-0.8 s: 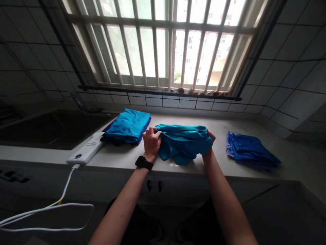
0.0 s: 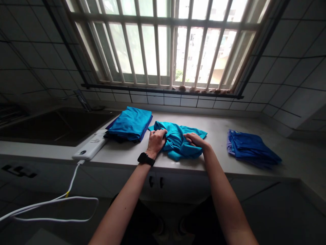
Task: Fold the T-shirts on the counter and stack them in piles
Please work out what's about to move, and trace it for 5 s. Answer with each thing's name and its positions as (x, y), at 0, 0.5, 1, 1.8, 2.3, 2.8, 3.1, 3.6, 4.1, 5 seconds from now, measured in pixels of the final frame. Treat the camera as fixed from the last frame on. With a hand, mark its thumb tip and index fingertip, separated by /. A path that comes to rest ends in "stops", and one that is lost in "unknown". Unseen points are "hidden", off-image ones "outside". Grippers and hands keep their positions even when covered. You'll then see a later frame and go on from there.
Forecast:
turquoise T-shirt with white print: (178, 141) (177, 142) (175, 147) (181, 146) (180, 142) (178, 111) (178, 120) (175, 156) (174, 157) (176, 159)
left hand: (164, 137)/(167, 134) (174, 143)/(170, 126) (166, 137)/(169, 135) (169, 138)/(168, 144) (184, 158)/(180, 151) (109, 70)/(99, 72) unknown
right hand: (182, 135)/(188, 143) (180, 132)/(180, 126) (186, 149)/(184, 153) (192, 129)/(192, 132) (193, 129)/(193, 132) (236, 64)/(236, 63) (244, 71)/(244, 68) (201, 126)/(202, 118) (186, 136)/(187, 132) (226, 135)/(223, 130)

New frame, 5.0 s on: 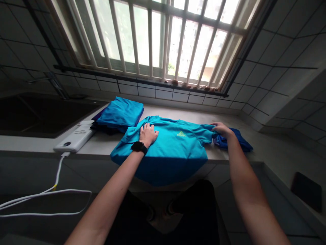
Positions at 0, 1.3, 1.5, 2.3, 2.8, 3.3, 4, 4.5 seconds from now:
left hand: (155, 131)/(153, 128) (129, 142)/(130, 141) (122, 132)/(122, 135) (139, 128)/(141, 123) (160, 131)/(160, 126) stops
right hand: (212, 129)/(210, 124) (175, 135)/(175, 130) unknown

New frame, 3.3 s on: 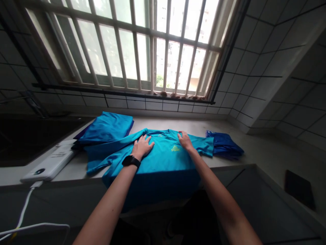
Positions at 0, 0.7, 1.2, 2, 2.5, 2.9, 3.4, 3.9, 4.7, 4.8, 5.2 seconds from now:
left hand: (153, 142)/(150, 136) (153, 141)/(150, 136) (153, 142)/(151, 136) (153, 142)/(151, 136) (153, 142)/(152, 136) (153, 143)/(152, 137) (150, 145)/(153, 142) (97, 157)/(85, 151) (133, 160)/(134, 155) (132, 156)/(134, 155) (132, 146)/(133, 144)
right hand: (179, 134)/(178, 132) (194, 133)/(196, 128) (196, 147)/(194, 145) (192, 137)/(194, 138) (191, 142)/(190, 138) (167, 139)/(168, 134) unknown

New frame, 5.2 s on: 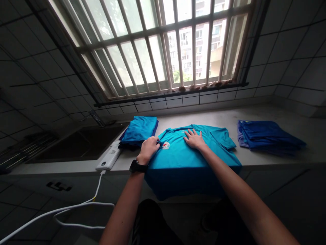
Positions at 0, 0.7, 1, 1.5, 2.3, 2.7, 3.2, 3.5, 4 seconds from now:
left hand: (159, 142)/(159, 141) (163, 140)/(162, 133) (163, 146)/(165, 143) (161, 146)/(161, 146) (157, 146)/(156, 144) (161, 144)/(162, 144) (166, 144)/(167, 141) unknown

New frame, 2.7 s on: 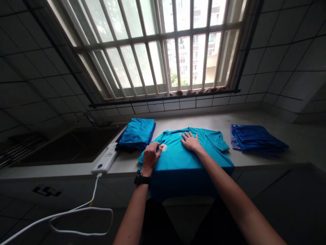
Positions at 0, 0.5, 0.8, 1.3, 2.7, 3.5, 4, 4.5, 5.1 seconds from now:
turquoise T-shirt with white print: (182, 161) (183, 160) (182, 159) (182, 158) (185, 158) (185, 161) (189, 156) (189, 152) (188, 152)

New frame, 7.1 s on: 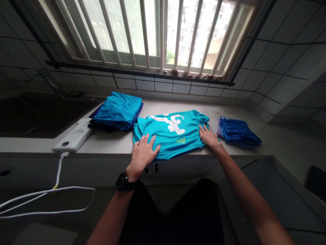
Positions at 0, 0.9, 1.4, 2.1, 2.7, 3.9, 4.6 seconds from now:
turquoise T-shirt with white print: (172, 133) (176, 135) (174, 134) (175, 137) (173, 137) (171, 139) (174, 142)
left hand: (158, 145)/(155, 136) (157, 144)/(156, 135) (163, 153)/(156, 140) (149, 160)/(158, 156) (154, 120)/(151, 112) (166, 143)/(159, 138) (149, 154)/(161, 151)
right hand: (199, 130)/(198, 125) (187, 141)/(190, 133) (189, 132)/(185, 127) (197, 157)/(189, 154) (202, 123)/(202, 117) (184, 129)/(180, 123) (182, 168)/(174, 156)

